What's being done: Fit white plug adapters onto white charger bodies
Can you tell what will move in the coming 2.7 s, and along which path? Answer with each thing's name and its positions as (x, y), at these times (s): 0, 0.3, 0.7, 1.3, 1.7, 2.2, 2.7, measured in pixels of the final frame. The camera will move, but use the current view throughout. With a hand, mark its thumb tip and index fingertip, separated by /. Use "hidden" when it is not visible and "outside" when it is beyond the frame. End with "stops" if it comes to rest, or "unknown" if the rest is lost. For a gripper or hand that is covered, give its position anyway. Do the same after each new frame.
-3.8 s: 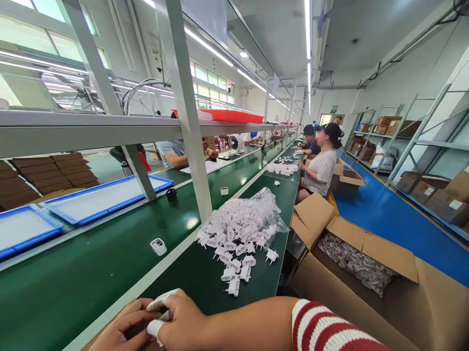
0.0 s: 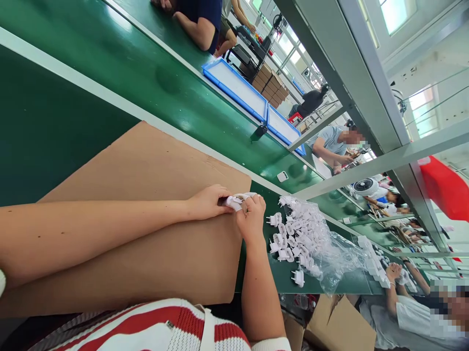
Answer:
white charger body: (226, 202) (226, 201) (234, 207) (236, 166) (237, 144) stops
white plug adapter: (234, 202) (234, 202) (242, 210) (242, 163) (242, 139) stops
white charger body: (282, 176) (282, 176) (282, 176) (282, 176) (257, 161) (244, 189) (231, 204)
white plug adapter: hidden hidden hidden (267, 213) (262, 204) (262, 200) (249, 202)
left hand: (236, 208)/(227, 208) (236, 208)/(226, 208) (234, 210)/(237, 202) unknown
right hand: (239, 206)/(235, 202) (240, 207)/(235, 202) (233, 202)/(236, 195) (272, 218)/(269, 206) (262, 205)/(265, 198) (264, 202)/(267, 200) (248, 203)/(248, 199)

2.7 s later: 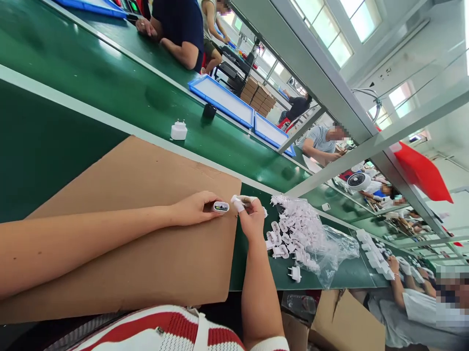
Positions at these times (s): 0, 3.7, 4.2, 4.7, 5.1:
white charger body: (221, 207) (297, 163) stops
white plug adapter: (238, 202) (242, 151) stops
white plug adapter: hidden (235, 199) (228, 200) (223, 198) (227, 195)
left hand: (223, 215)/(224, 207) (234, 203)/(227, 193) unknown
right hand: (235, 202)/(237, 199) (231, 202)/(238, 189) (220, 203)/(227, 189) (221, 205)/(225, 203) (223, 196)/(224, 196)

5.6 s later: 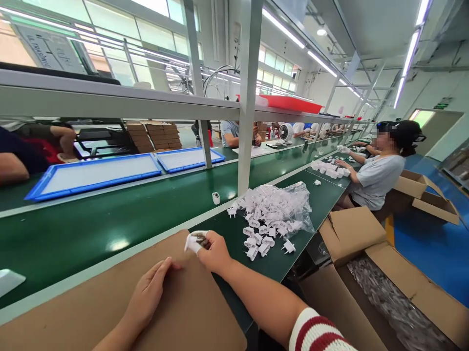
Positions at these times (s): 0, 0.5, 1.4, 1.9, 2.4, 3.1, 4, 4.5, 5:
white charger body: (216, 198) (216, 198) (172, 240) (147, 295) (145, 297) (139, 304) (153, 295) (186, 280) (212, 268)
white plug adapter: (193, 244) (197, 243) (200, 238) (183, 259) (180, 265) (184, 268) (157, 271) (170, 269) (182, 268)
left hand: (174, 256)/(179, 271) (176, 240)/(180, 251) (181, 243)/(181, 238) (183, 279)/(181, 276) (182, 280)/(183, 273) (181, 281)/(179, 284) unknown
right hand: (185, 246)/(188, 237) (197, 242)/(194, 236) (191, 230)/(202, 239) (175, 260)/(185, 254) (177, 269)/(178, 263) (195, 270)/(183, 273) (160, 300)/(162, 268) unknown

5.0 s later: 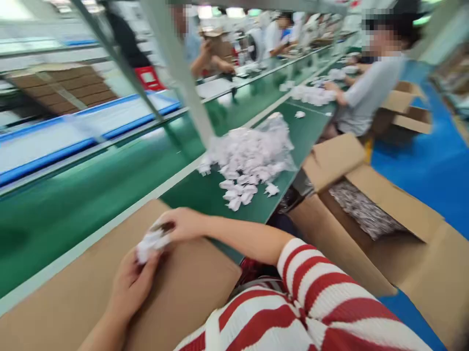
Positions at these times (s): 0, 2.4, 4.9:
white plug adapter: hidden (198, 171) (186, 182)
right hand: (158, 245)/(152, 239) (181, 198)/(193, 180) (181, 197)/(185, 191)

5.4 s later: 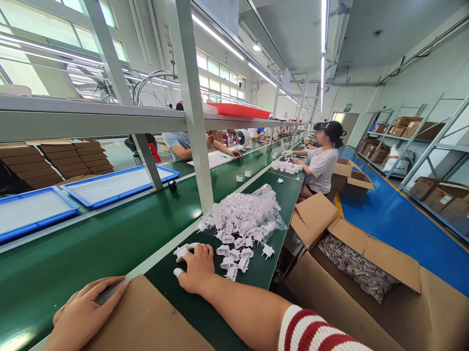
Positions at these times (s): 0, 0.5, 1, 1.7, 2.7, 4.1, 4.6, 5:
white plug adapter: (181, 252) (181, 252) (181, 251) (181, 251) (182, 251) (181, 252) (173, 258) (178, 259)
left hand: (116, 277)/(123, 281) (116, 277)/(122, 280) (115, 277)/(123, 280) (117, 277)/(124, 280) (120, 278)/(123, 283) (119, 277)/(120, 291) (120, 281)/(119, 291) (125, 289)/(120, 299)

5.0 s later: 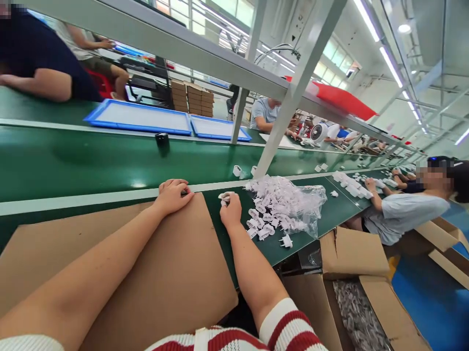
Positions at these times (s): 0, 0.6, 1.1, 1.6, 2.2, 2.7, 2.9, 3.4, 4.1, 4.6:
white charger body: (237, 171) (237, 171) (220, 170) (203, 180) (152, 239) (147, 240) (152, 240) (172, 233) (130, 174) (116, 177)
white plug adapter: (224, 198) (219, 200) (208, 217) (215, 202) (184, 221) (180, 229) (181, 228) (185, 225) (133, 169) (112, 169)
white charger body: (243, 175) (243, 175) (243, 175) (243, 175) (243, 175) (243, 175) (243, 175) (243, 175) (243, 175) (150, 179)
white plug adapter: hidden hidden hidden hidden hidden hidden hidden hidden (245, 207) (232, 197)
left hand: (192, 193)/(187, 196) (191, 192)/(189, 193) (219, 174)/(210, 168) (203, 184)/(203, 179) (187, 236)/(185, 230) (186, 234)/(180, 237) (186, 235)/(182, 238) unknown
right hand: (222, 203)/(220, 198) (219, 202)/(219, 193) (211, 222)/(205, 216) (211, 200)/(213, 198) (186, 220)/(185, 213) (196, 230)/(180, 229) (196, 229)/(183, 231) (190, 232)/(179, 225) (242, 203)/(243, 200) (231, 195)/(229, 192)

